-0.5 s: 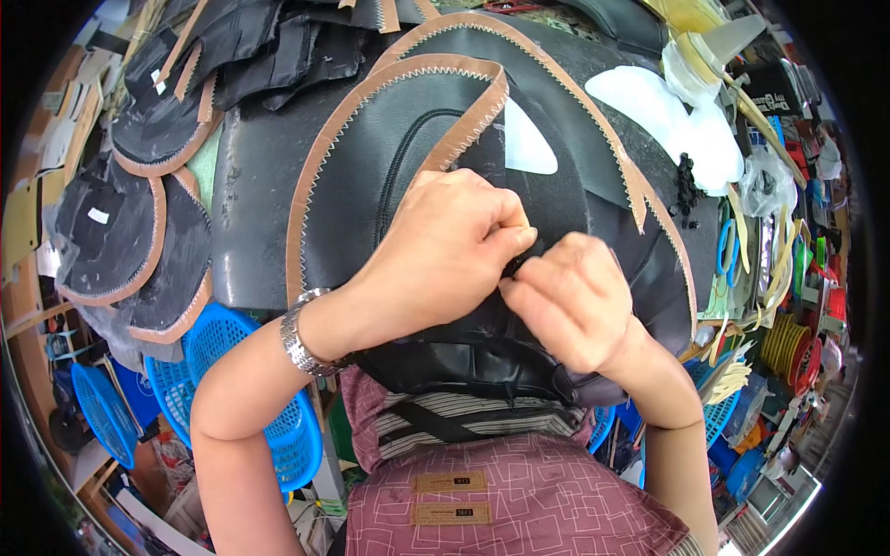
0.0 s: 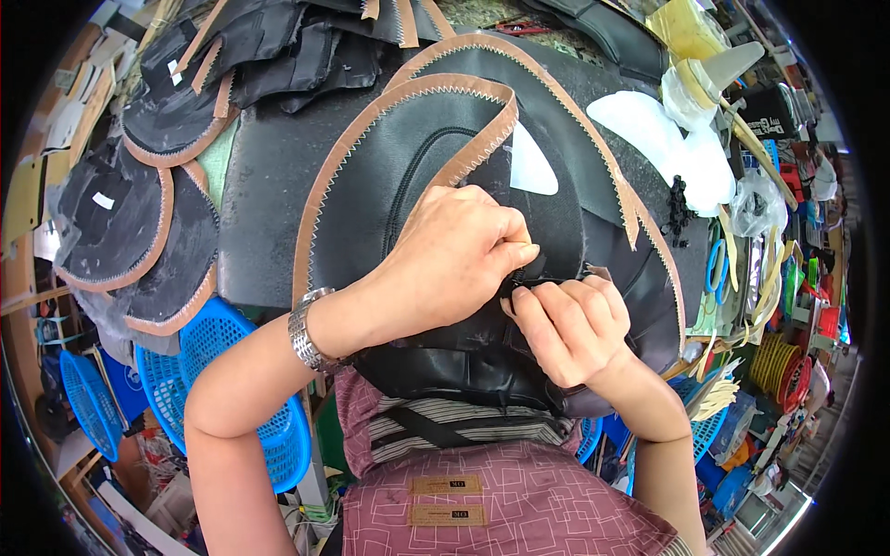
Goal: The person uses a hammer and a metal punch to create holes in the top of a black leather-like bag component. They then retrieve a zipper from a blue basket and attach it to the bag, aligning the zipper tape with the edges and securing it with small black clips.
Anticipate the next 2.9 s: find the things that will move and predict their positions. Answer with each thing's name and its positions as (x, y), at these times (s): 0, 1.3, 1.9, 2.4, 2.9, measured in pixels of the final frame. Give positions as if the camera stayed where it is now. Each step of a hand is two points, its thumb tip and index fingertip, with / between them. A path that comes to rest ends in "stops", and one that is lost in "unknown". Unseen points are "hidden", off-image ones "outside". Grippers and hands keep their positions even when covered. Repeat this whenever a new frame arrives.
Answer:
black leather bag panel with tan trim and zipper: (452, 243) (453, 242) (458, 241) (478, 263) (486, 263)
left hand: (528, 256)/(509, 253) (523, 255)/(508, 252) (523, 234)/(506, 226) (520, 213)/(507, 198) (518, 209)/(506, 197)
right hand: (525, 305)/(525, 295) (526, 306)/(520, 296) (507, 352)/(506, 339) (603, 337)/(627, 304) (509, 348)/(501, 327)

